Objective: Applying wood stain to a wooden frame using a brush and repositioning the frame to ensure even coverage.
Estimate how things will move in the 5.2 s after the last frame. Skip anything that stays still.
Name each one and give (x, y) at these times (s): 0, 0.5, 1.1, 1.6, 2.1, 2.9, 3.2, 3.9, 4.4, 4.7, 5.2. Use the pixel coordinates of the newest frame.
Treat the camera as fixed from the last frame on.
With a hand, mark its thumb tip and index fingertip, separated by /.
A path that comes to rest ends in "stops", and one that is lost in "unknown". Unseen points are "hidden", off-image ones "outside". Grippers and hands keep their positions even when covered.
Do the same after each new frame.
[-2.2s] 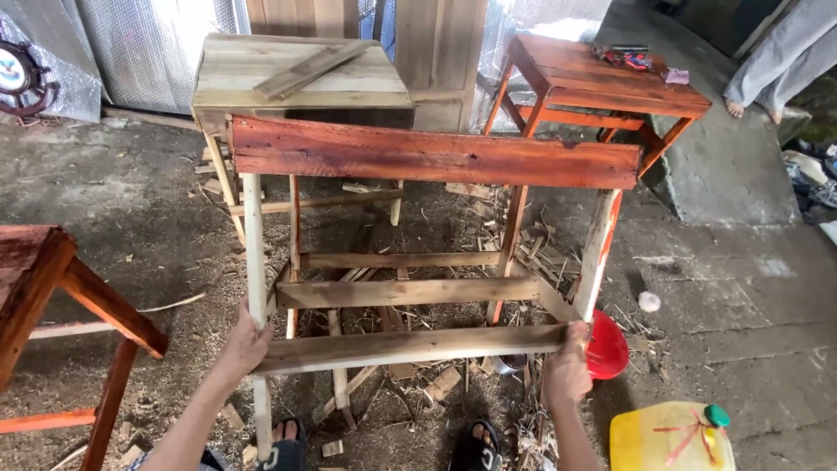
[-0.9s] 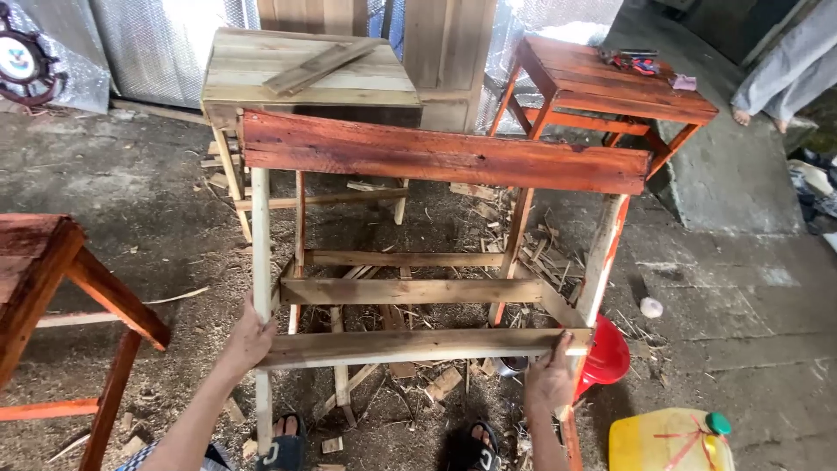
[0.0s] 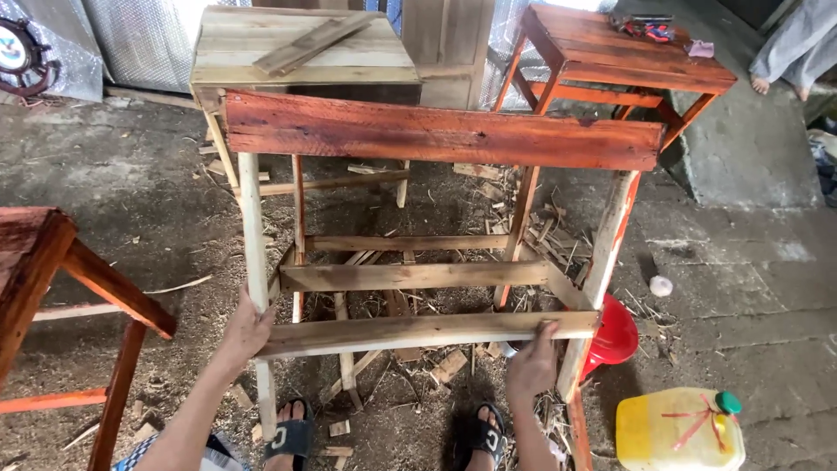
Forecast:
partly stained wooden table frame: (429, 243) (431, 243) (428, 243) (428, 242) (433, 245) (423, 249) (419, 251) (399, 266) (402, 261) (397, 256) (395, 256)
small brown sandpaper piece: (545, 328) (580, 336) (559, 335) (491, 333) (439, 333) (420, 306) (418, 308) (349, 325) (390, 346) (286, 342) (340, 345)
left hand: (278, 312)/(255, 272) (283, 311)/(246, 273) (281, 313)/(247, 273) (280, 313)/(247, 274) (279, 314)/(251, 270) (276, 315)/(251, 265) (275, 314)/(251, 267) (247, 290)/(253, 276) (265, 295)/(257, 276) stops
right hand: (547, 335)/(556, 318) (569, 340)/(586, 327) (553, 342)/(570, 329) (483, 347)/(505, 328) (446, 349)/(443, 341) (422, 333)/(421, 302) (417, 329)/(410, 314) (343, 363)/(343, 312) (376, 364)/(374, 340) (299, 356)/(292, 333) (340, 365)/(344, 345)

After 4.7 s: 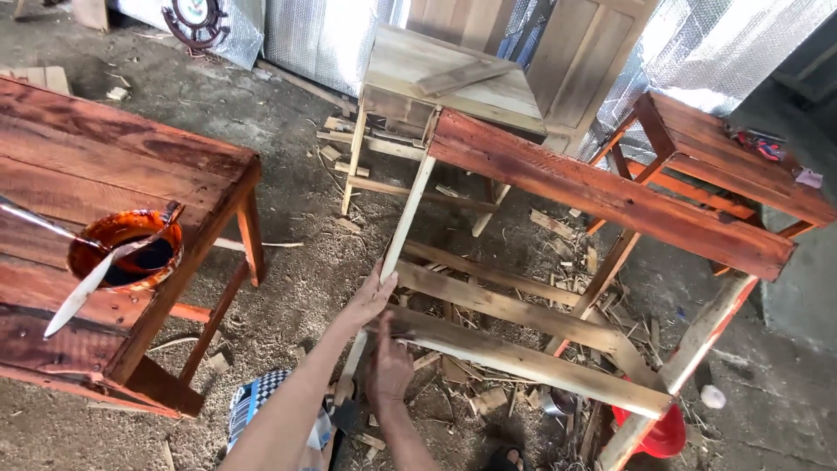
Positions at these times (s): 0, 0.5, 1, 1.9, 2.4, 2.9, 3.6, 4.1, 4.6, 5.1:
small brown sandpaper piece: (385, 321) (425, 340) (386, 326) (411, 341) (453, 359) (577, 397) (570, 387) (588, 408) (571, 399) (540, 382)
left hand: (398, 274)/(380, 255) (399, 275)/(379, 254) (400, 279)/(381, 255) (406, 293)/(382, 256) (400, 298)/(383, 255) (396, 292)/(382, 256) stops
right hand: (389, 337)/(395, 315) (421, 358)/(429, 342) (402, 351)/(383, 323) (422, 359)/(414, 337) (451, 373)/(438, 356) (565, 410)/(589, 388) (563, 395)/(597, 380) (576, 422)/(586, 407) (560, 405)/(566, 401) (524, 405)/(547, 376)

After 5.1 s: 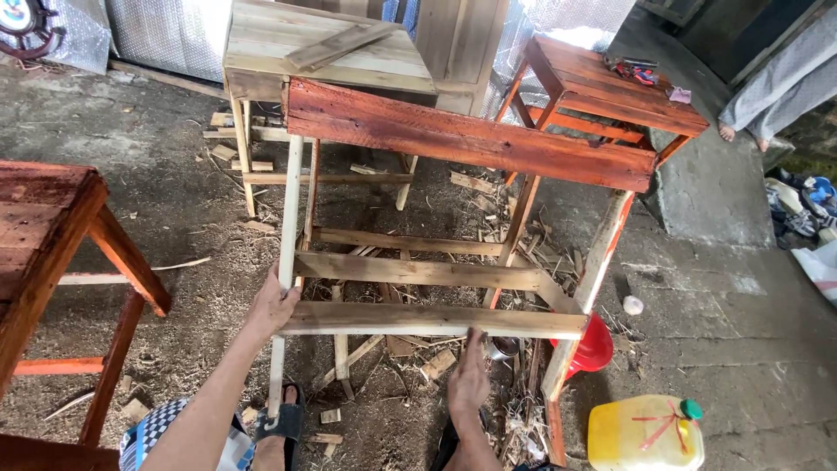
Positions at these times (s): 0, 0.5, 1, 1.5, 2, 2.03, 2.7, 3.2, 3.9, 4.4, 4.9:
small brown sandpaper piece: (475, 338) (473, 335) (483, 337) (495, 336) (559, 346) (546, 348) (432, 352) (326, 381) (296, 276) (295, 273) (288, 244)
left hand: (300, 292)/(279, 260) (301, 290)/(278, 256) (302, 292)/(283, 258) (309, 285)/(293, 262) (305, 287)/(285, 261) (307, 285)/(284, 263) (298, 301)/(292, 270) (317, 366)/(317, 365) (302, 289)/(304, 275) (293, 280)/(291, 276) (299, 245)/(295, 247)
right hand: (466, 363)/(479, 330) (468, 352)/(473, 329) (476, 355)/(502, 330) (483, 351)/(513, 331) (550, 352)/(563, 339) (539, 352)/(547, 342) (437, 353)/(440, 344) (387, 350)/(383, 346) (436, 296)/(437, 298) (432, 298)/(435, 301) (429, 300)/(432, 303)

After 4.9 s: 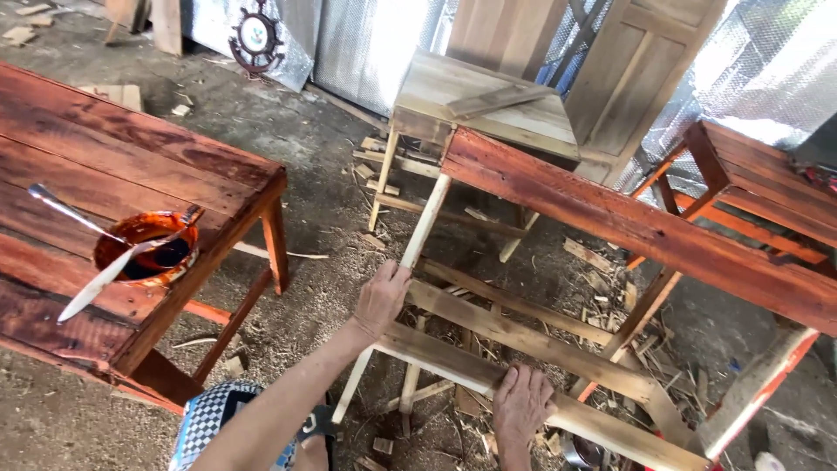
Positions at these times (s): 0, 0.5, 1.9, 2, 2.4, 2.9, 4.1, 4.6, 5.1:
small brown sandpaper piece: (400, 272) (403, 282) (412, 263) (424, 240) (419, 225) (424, 191) (391, 269) (356, 352) (353, 369)
left hand: (409, 276)/(406, 277) (409, 283)/(400, 282) (393, 273)/(407, 253) (401, 249)/(416, 227) (383, 251)/(422, 220) (412, 213)/(431, 193) (393, 277)/(411, 253) (358, 363)/(365, 351) (346, 385)/(353, 371)
right hand: (515, 372)/(516, 375) (513, 372)/(514, 373) (511, 375)/(511, 374) (512, 376)/(512, 375) (510, 377)/(511, 378) (510, 376)/(511, 377) (515, 376)/(514, 382) (514, 378)/(513, 385) (500, 386)/(507, 387)

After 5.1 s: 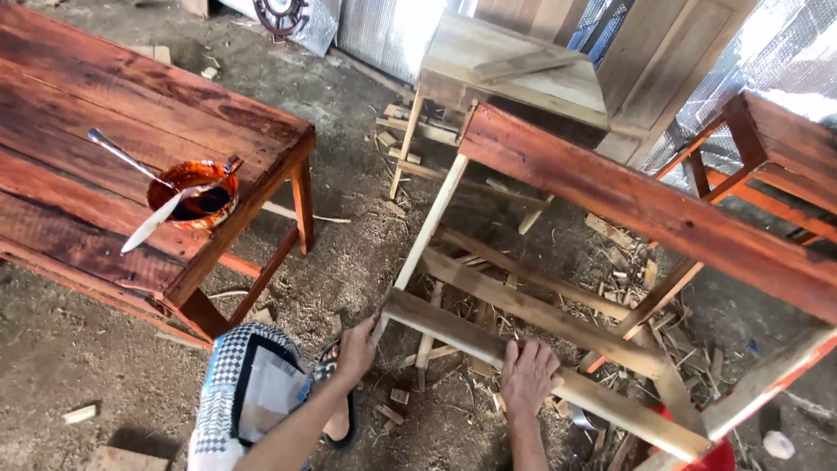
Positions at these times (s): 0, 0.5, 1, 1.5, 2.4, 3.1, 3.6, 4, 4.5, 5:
partly stained wooden table frame: (562, 284) (567, 285) (567, 286) (563, 283) (563, 302) (563, 302) (563, 302) (563, 302) (543, 269) (548, 265)
small brown sandpaper piece: (378, 324) (382, 315) (383, 313) (383, 314) (419, 380) (411, 396) (412, 407) (418, 404) (383, 343) (391, 328)
left hand: (371, 338)/(378, 326) (384, 324)/(383, 309) (373, 327)/(386, 305) (379, 327)/(383, 304) (418, 372)/(418, 331) (411, 387)/(408, 377) (404, 409)/(406, 400) (370, 317)/(361, 307) (406, 262)/(396, 246) (411, 260)/(405, 247)
right hand: (518, 344)/(524, 347) (519, 331)/(526, 343) (520, 328)/(528, 340) (522, 331)/(528, 343) (445, 388)/(463, 338) (422, 405)/(425, 384) (424, 405)/(434, 391) (418, 405)/(425, 398) (383, 341)/(379, 338) (388, 334)/(388, 322)

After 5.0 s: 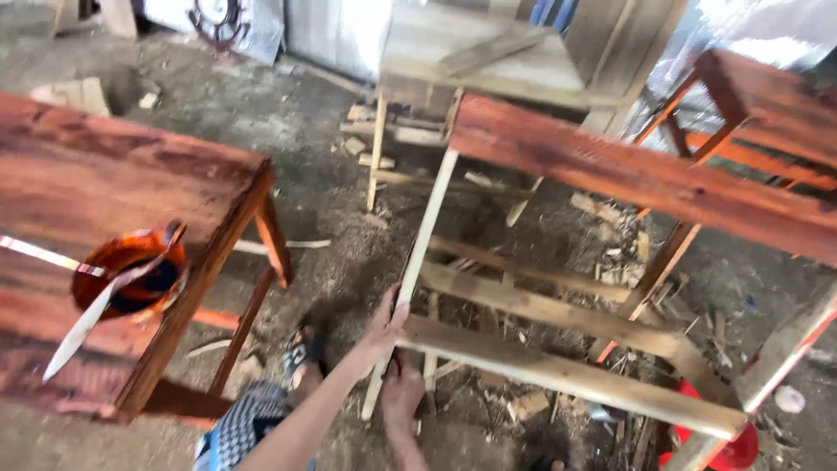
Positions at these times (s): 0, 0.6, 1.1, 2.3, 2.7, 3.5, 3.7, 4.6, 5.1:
partly stained wooden table frame: (560, 280) (570, 275) (566, 269) (565, 284) (557, 278) (560, 270) (563, 275) (573, 274) (579, 284)
small brown sandpaper piece: (396, 362) (383, 394) (372, 420) hidden hidden hidden hidden hidden (522, 317)
left hand: (411, 301)/(400, 281) (412, 303)/(402, 280) (411, 303)/(403, 281) (414, 303)/(403, 282) (412, 304)/(403, 284) (415, 301)/(405, 280) (417, 298)/(404, 277) (448, 272)/(415, 242) (420, 297)/(402, 287)
right hand: (395, 371)/(393, 356) (387, 379)/(382, 370) (377, 417)/(374, 407) (393, 385)/(378, 383) (374, 392)/(367, 387) (409, 351)/(403, 345) (397, 394)/(391, 380) (386, 438)/(379, 440) (511, 323)/(522, 312)

